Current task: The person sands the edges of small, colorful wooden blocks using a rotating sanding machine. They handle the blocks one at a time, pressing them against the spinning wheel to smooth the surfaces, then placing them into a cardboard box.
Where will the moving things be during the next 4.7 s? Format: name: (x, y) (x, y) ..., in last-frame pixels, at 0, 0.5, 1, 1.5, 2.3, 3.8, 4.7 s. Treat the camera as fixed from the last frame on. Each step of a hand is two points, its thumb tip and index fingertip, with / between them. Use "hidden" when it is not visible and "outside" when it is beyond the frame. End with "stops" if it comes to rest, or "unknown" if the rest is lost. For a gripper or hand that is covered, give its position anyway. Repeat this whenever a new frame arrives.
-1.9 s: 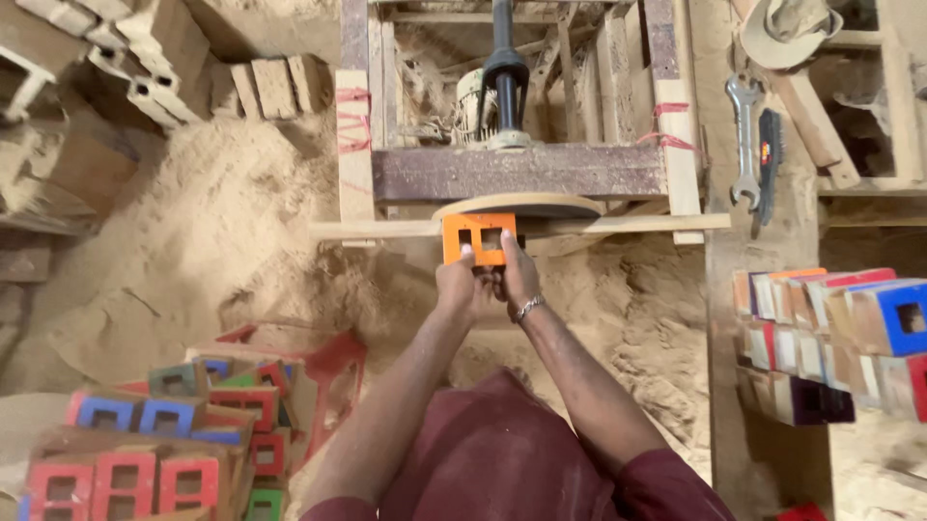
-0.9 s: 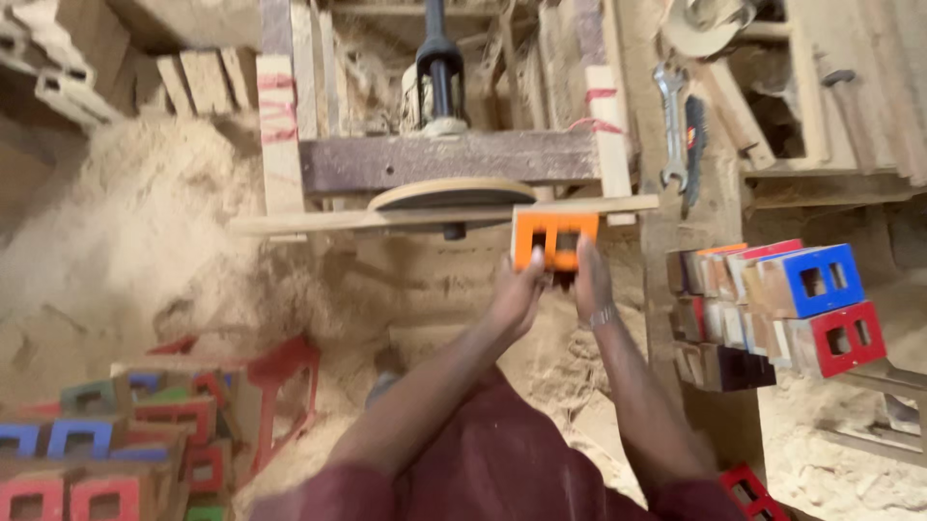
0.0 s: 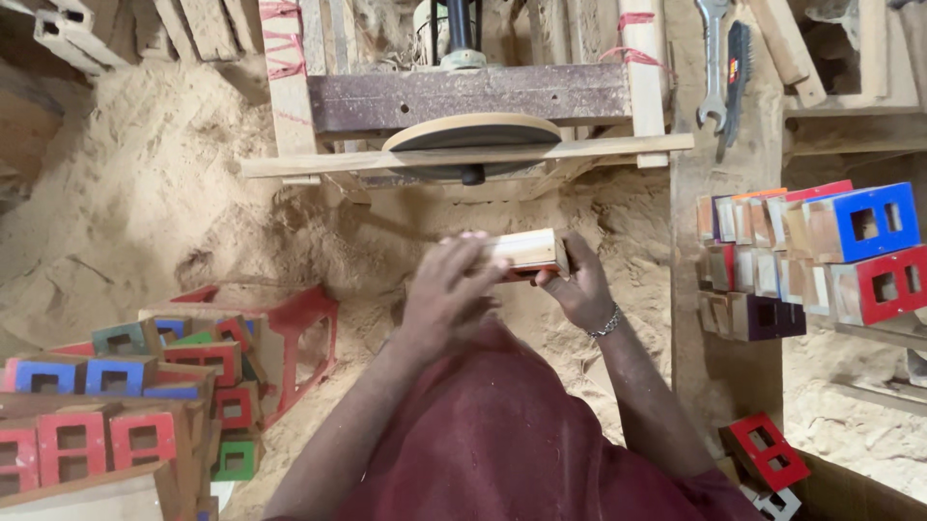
orange-faced wooden block: (521, 255) (522, 261) (482, 202) (489, 167) (533, 237) (534, 191) (450, 169)
left hand: (499, 300)/(500, 260) (499, 292)/(516, 279) (450, 213)/(460, 215) (465, 174)/(481, 180) (521, 251)/(523, 213) (521, 189)/(519, 203) (436, 173)/(447, 188)
right hand: (535, 272)/(540, 242) (548, 284)/(538, 246) (518, 195)/(495, 205) (512, 168)/(496, 187) (540, 235)/(551, 213) (555, 184)/(534, 212) (466, 161)/(451, 195)

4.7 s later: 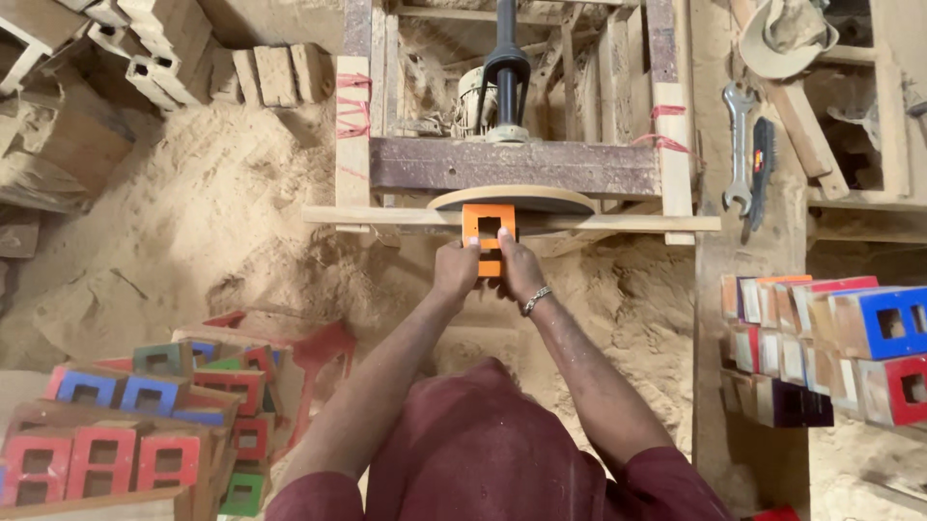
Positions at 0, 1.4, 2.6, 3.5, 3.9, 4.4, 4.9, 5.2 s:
orange-faced wooden block: (488, 237) (504, 269) (523, 220) (645, 372) (766, 437) (776, 432) stops
red-faced wooden block: (778, 515) (778, 515) (778, 515) (778, 515) (778, 515) (778, 515) (779, 497) (632, 410)
left hand: (476, 240)/(483, 255) (493, 278)/(500, 280) (520, 214)/(530, 231) (620, 363)/(625, 373) (587, 380)/(578, 381) (435, 320)/(429, 328) (451, 323)/(447, 326) (494, 378)/(495, 341)
right hand: (505, 232)/(487, 261) (516, 290)/(544, 255) (557, 220)/(541, 230) (652, 402)/(625, 376) (710, 428)/(732, 436) (753, 483)/(777, 517) (721, 479)/(751, 509) (584, 402)/(620, 387)

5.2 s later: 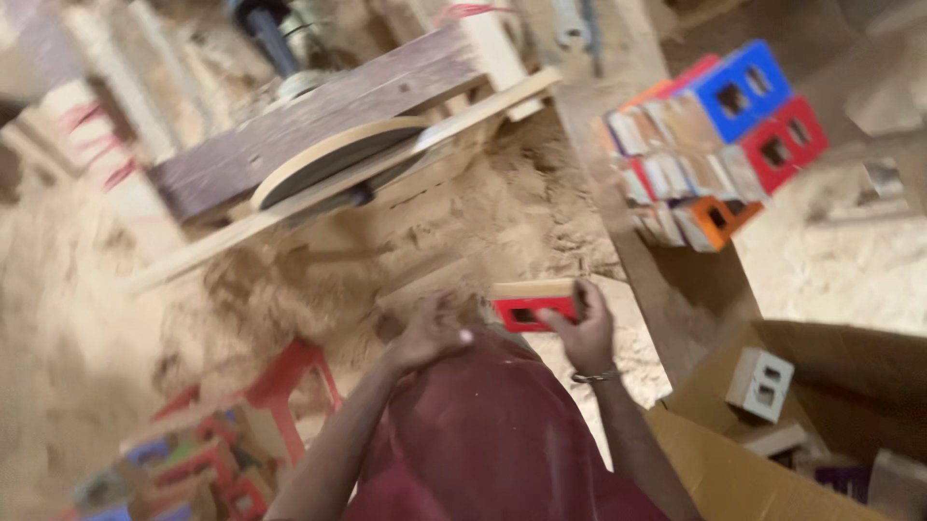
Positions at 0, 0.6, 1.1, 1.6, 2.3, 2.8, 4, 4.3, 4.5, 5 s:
red-faced wooden block: (536, 307) (327, 289) (302, 275) (367, 251) (421, 297) (322, 273) (357, 350) (334, 283) (314, 280) (332, 253)
left hand: (460, 329)/(449, 294) (345, 286)/(361, 280) (317, 274)/(339, 280) (379, 246)/(399, 259) (436, 305)/(424, 270) (335, 271)/(355, 277) (398, 327)/(398, 302) (358, 272)/(381, 274) (335, 269)/(361, 279) (359, 253)/(378, 262)
right hand: (544, 309)/(574, 276) (388, 254)/(378, 261) (345, 243)/(356, 274) (420, 217)/(422, 245) (487, 282)/(466, 265) (373, 240)/(384, 268) (395, 317)/(405, 287) (378, 247)/(382, 277) (351, 247)/(360, 279) (377, 228)/(382, 257)

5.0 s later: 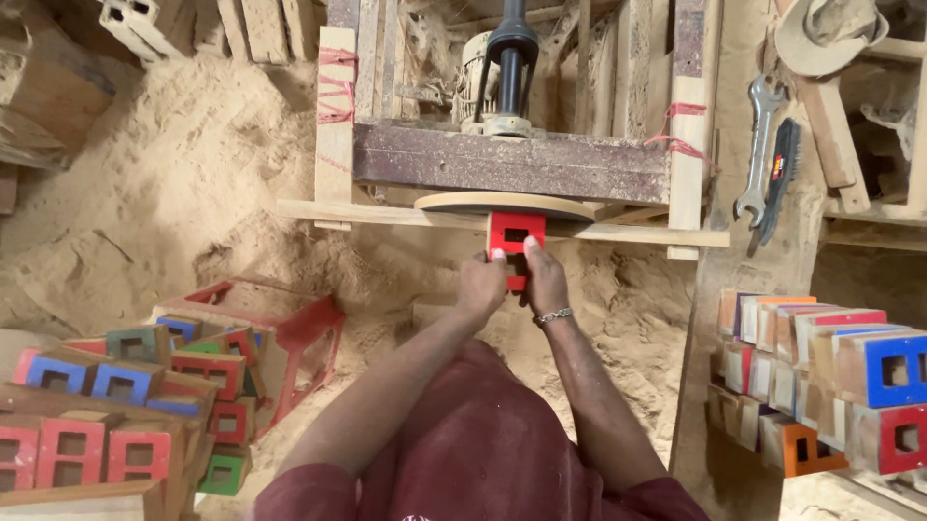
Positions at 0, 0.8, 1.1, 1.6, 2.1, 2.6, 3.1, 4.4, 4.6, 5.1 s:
red-faced wooden block: (516, 247) (608, 295) (545, 304) (503, 261) (561, 234) (515, 317) (493, 245) (597, 321) (562, 303) (515, 245)
left hand: (499, 250)/(505, 265) (579, 306)/(583, 278) (525, 313)/(527, 295) (491, 257)/(495, 269) (548, 234)/(543, 243) (503, 324)/(506, 308) (487, 253)/(495, 256) (570, 339)/(579, 314) (544, 320)/(549, 302) (515, 255)/(521, 258)
right hand: (532, 240)/(516, 264) (613, 302)/(603, 282) (561, 306)/(552, 294) (521, 250)/(505, 273) (582, 226)/(562, 251) (531, 327)/(553, 299) (523, 243)/(511, 264) (631, 355)/(610, 316) (597, 326)/(585, 292) (550, 243)/(538, 267)

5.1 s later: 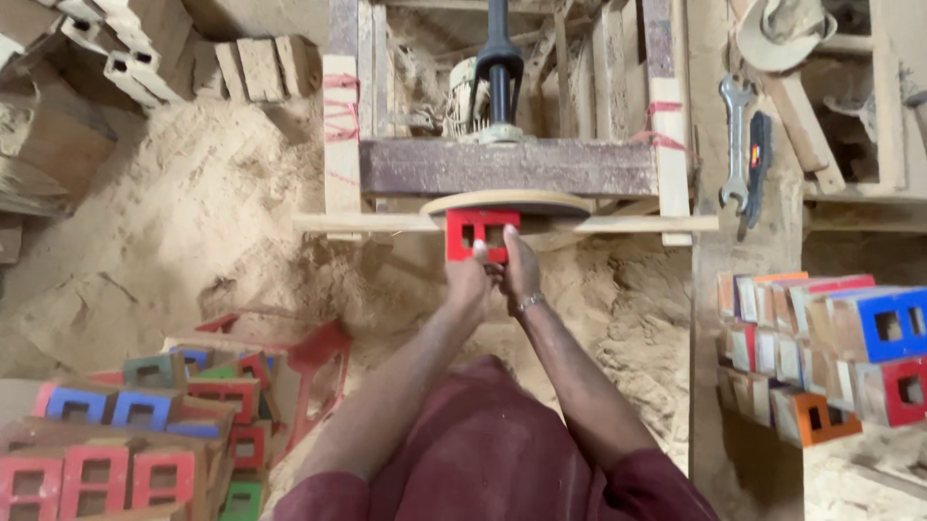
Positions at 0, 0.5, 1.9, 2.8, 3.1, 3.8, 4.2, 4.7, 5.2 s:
red-faced wooden block: (482, 234) (551, 229) (493, 249) (571, 242) (555, 308) (495, 275) (501, 230) (500, 207) (519, 212)
left hand: (484, 246)/(490, 250) (548, 241)/(554, 246) (480, 247)/(486, 262) (559, 251)/(555, 250) (530, 328)/(528, 290) (486, 287)/(500, 288) (492, 232)/(505, 238) (496, 207)/(506, 218) (519, 203)/(527, 220)
right hand: (515, 228)/(504, 252) (578, 227)/(564, 251) (513, 240)/(497, 275) (588, 249)/(572, 268) (559, 327)/(559, 306) (525, 301)/(541, 283) (526, 238)/(516, 247) (527, 217)/(514, 226) (552, 209)/(540, 220)

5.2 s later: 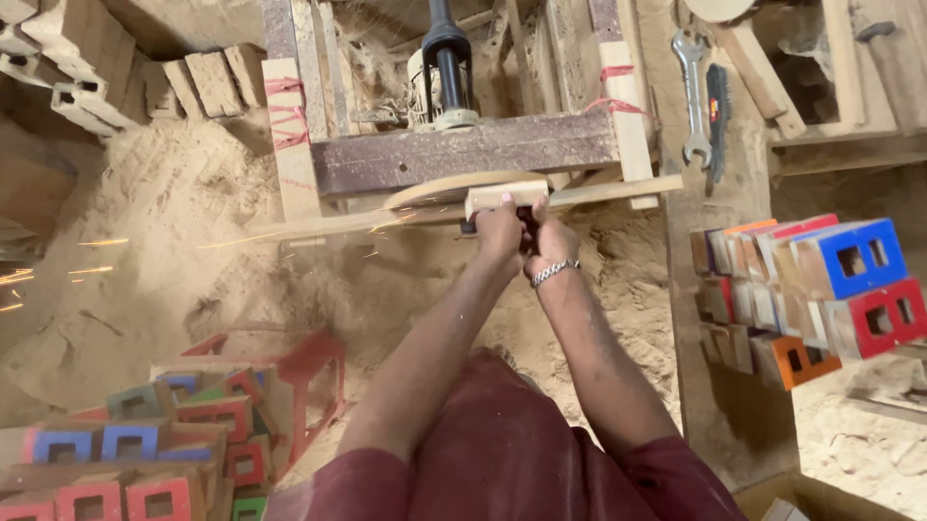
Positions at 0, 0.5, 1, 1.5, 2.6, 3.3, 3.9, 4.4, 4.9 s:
red-faced wooden block: (507, 201) (641, 340) (822, 450) (843, 412) stops
white-faced wooden block: (784, 512) (784, 512) (784, 512) (784, 512) (577, 345) (469, 260) (496, 266) (575, 256) (494, 274)
left hand: (506, 192)/(516, 209) (602, 355)/(612, 350) (527, 354)/(520, 357) (475, 358)/(461, 361) (558, 368)/(561, 336) (443, 265)/(462, 265) (476, 269)/(486, 280) (551, 267)/(556, 265) (468, 281)/(474, 276)
right hand: (541, 195)/(529, 207) (683, 383)/(648, 348) (777, 440)/(791, 445) (820, 503)/outside (569, 366)/(614, 339) (501, 258)/(487, 268) (527, 261)/(511, 280) (606, 262)/(583, 271) (527, 271)/(509, 279)

